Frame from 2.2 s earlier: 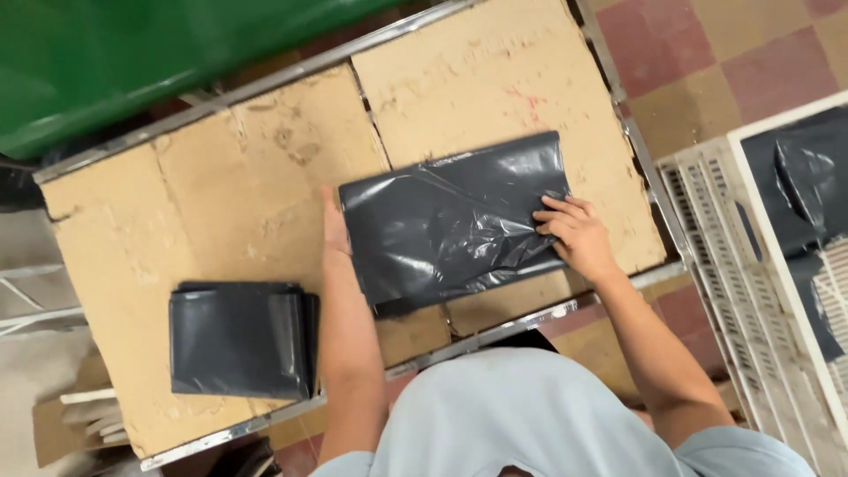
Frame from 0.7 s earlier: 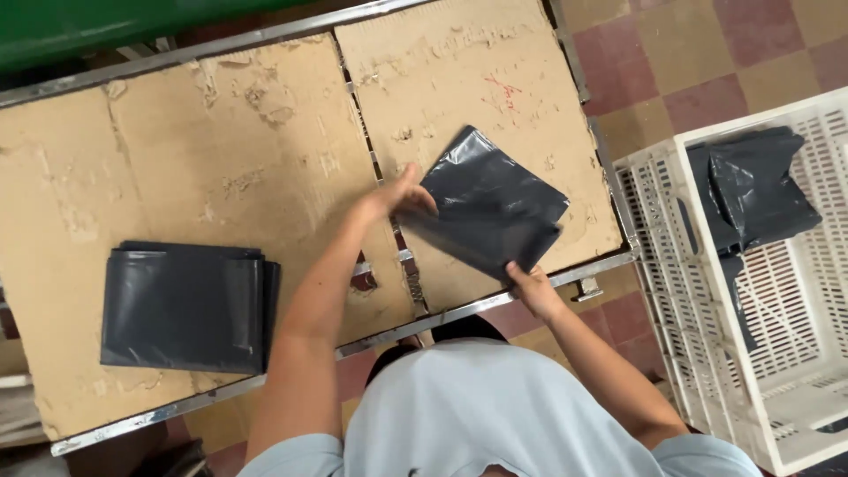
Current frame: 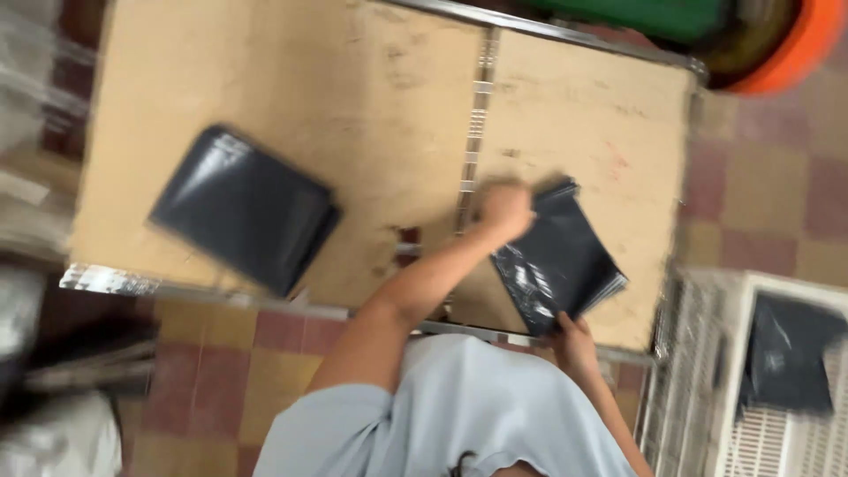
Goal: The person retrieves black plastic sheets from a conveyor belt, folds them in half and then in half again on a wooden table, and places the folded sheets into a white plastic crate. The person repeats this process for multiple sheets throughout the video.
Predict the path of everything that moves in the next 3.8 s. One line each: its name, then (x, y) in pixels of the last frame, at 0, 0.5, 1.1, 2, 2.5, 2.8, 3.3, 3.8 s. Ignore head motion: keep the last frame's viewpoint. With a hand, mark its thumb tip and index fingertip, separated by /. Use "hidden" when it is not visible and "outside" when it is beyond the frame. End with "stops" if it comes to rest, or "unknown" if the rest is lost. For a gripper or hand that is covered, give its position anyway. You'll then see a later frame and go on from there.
black plastic sheet: (559, 258) (314, 215) (263, 209) (570, 355) outside outside (672, 464) outside
left hand: (535, 218)/(521, 187) (227, 231)/(216, 205) (217, 170)/(187, 160) (607, 407)/(604, 292) outside/(773, 469) outside outside outside
right hand: (558, 311)/(556, 306) (377, 252)/(380, 229) (307, 245)/(315, 233) (586, 411)/(596, 381) outside outside (697, 450)/(704, 441) outside/(696, 438)

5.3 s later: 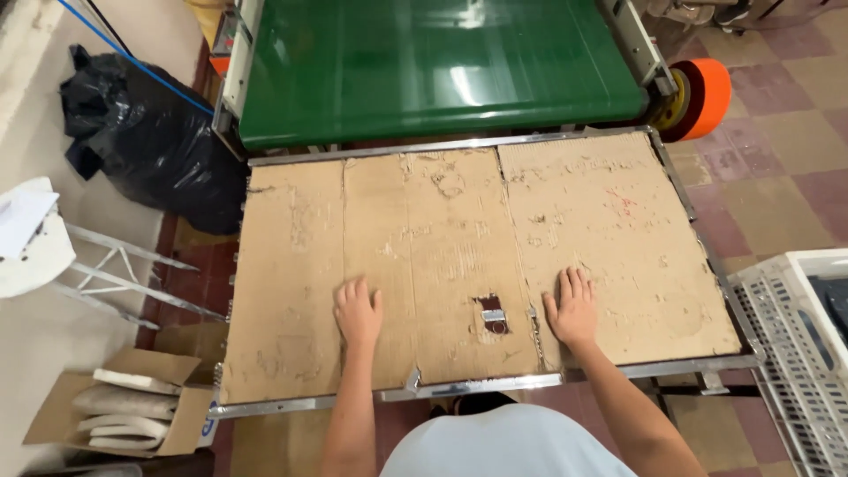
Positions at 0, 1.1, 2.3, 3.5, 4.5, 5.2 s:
black plastic sheet: hidden (356, 24) (321, 265) (336, 227) (359, 266) (341, 283)
left hand: (376, 290)/(366, 281) (352, 149)/(358, 159) (339, 411)/(337, 402) (272, 335)/(270, 343) (278, 246)/(319, 256) (366, 271)/(353, 245)
right hand: (543, 291)/(561, 269) (547, 140)/(543, 150) (470, 310)/(471, 300) (436, 289)/(453, 277) (399, 229)/(398, 223) (346, 258)/(348, 240)

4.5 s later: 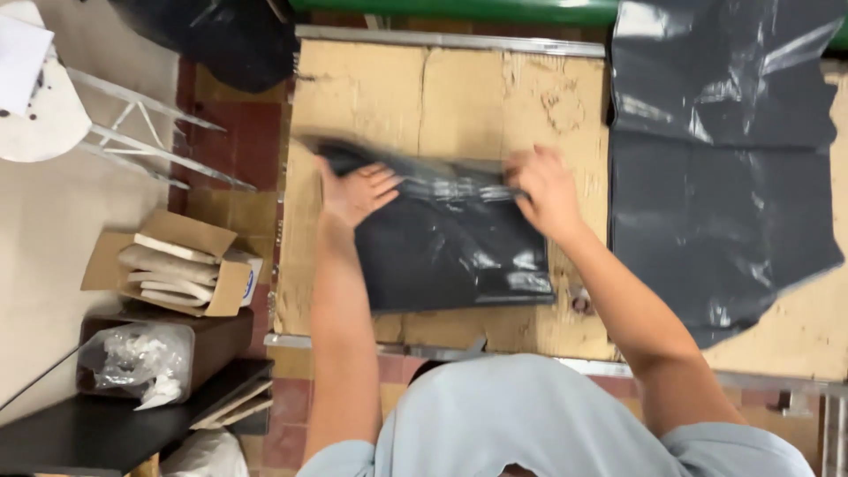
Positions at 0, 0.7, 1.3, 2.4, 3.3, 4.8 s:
black plastic sheet: (448, 232) (430, 256) (433, 252) (472, 280) (478, 286) (478, 286)
black plastic sheet: (722, 166) (722, 166) (722, 166) (711, 221) (727, 210) (665, 200)
left hand: (339, 168)/(385, 185) (449, 227)/(437, 192) (384, 321)/(380, 299) (522, 297)/(520, 255) (628, 322)/(666, 276) (590, 170)/(574, 175)
right hand: (506, 193)/(508, 185) (437, 223)/(441, 199) (439, 300)/(441, 260) (780, 283)/(803, 276) outside (782, 187)/(799, 178)

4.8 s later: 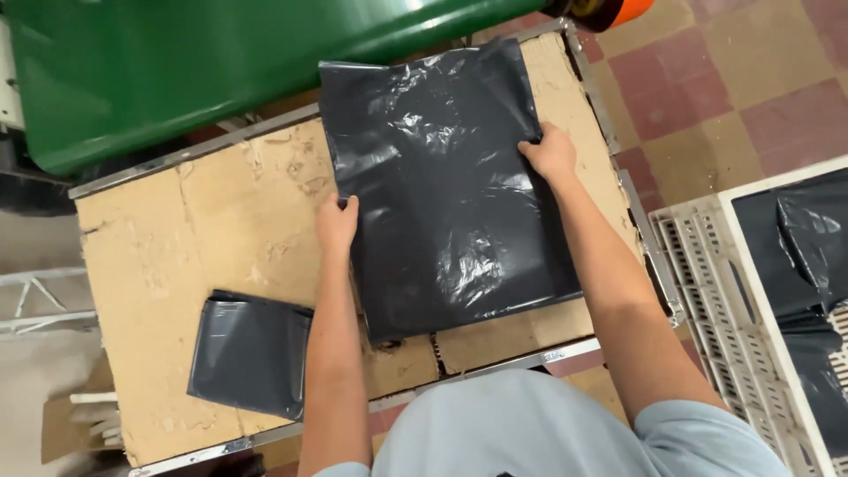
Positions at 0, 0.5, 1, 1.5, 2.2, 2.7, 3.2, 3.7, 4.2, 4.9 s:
black plastic sheet: (448, 192) (442, 190) (446, 239) (453, 253) (452, 264) (459, 273) (499, 283) (538, 247) (463, 326) (237, 366)
left hand: (354, 199)/(347, 207) (463, 203)/(452, 180) (385, 213)/(396, 204) (357, 296)/(343, 262) (372, 337)/(380, 330) (414, 352)/(411, 361) (471, 236)/(485, 267) (495, 223)/(477, 214) (394, 361)/(392, 364) (235, 327)/(209, 324)
right hand: (518, 147)/(535, 132) (488, 122)/(506, 110) (530, 226)/(533, 215) (557, 264)/(540, 236) (568, 282)/(556, 284) (530, 317)/(522, 306) (510, 339)/(503, 332) (576, 287)/(559, 290) (518, 304)/(533, 300) (302, 360)/(317, 337)

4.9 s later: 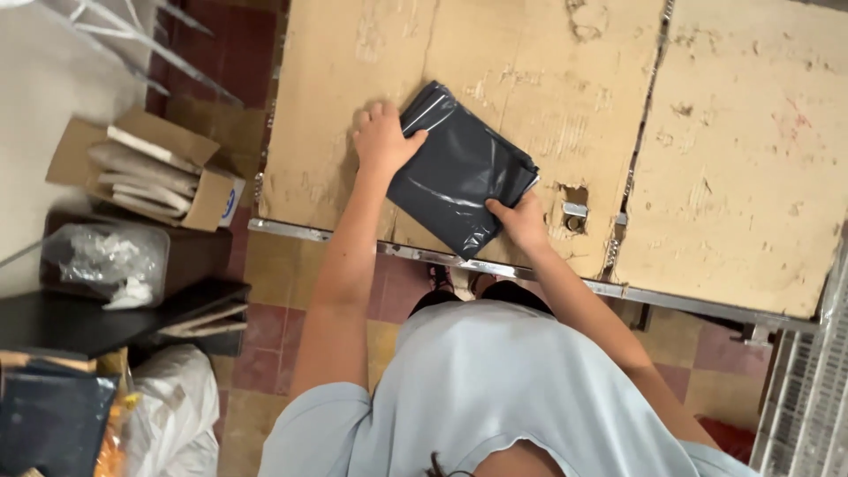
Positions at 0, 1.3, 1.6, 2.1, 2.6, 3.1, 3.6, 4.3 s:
black plastic sheet: (461, 170) outside outside outside outside outside outside hidden
left hand: (424, 136)/(395, 118) outside outside outside outside outside (773, 388)/(762, 387) (475, 283)/(476, 279)
right hand: (485, 202)/(501, 189) outside outside outside outside outside outside (657, 236)/(687, 222)

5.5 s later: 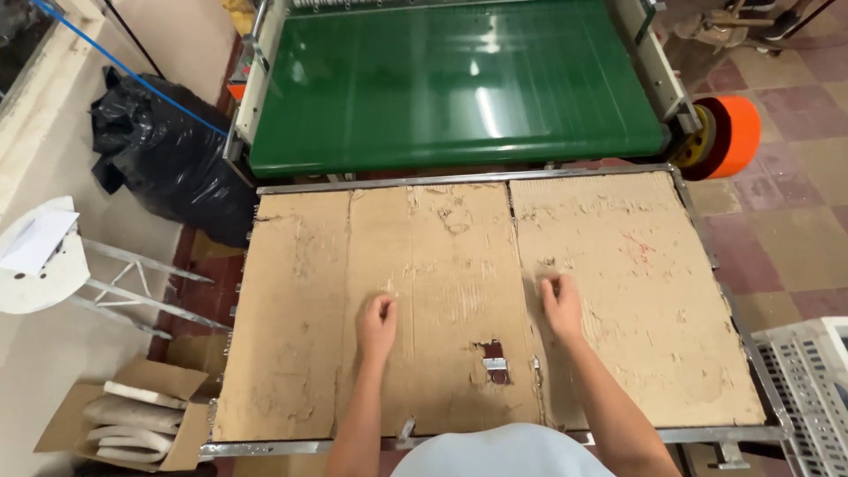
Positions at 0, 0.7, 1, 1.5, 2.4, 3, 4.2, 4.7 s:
black plastic sheet: hidden (402, 0) (402, 0) (346, 94) (259, 367) (274, 369) outside (312, 378)
black plastic sheet: hidden hidden (545, 58) (551, 115) (575, 301) stops
left hand: (392, 305)/(392, 304) (378, 199)/(386, 203) (366, 173)/(380, 180) (347, 200)/(350, 209) (344, 366)/(350, 355) (311, 404)/(318, 397) (321, 424)/(330, 410) (411, 315)/(390, 307)
right hand: (546, 280)/(547, 281) (545, 187)/(539, 193) (550, 167)/(541, 176) (552, 184)/(554, 192) (439, 385)/(451, 358) (417, 397)/(433, 388) (409, 360)/(422, 368) (401, 421)/(421, 414)

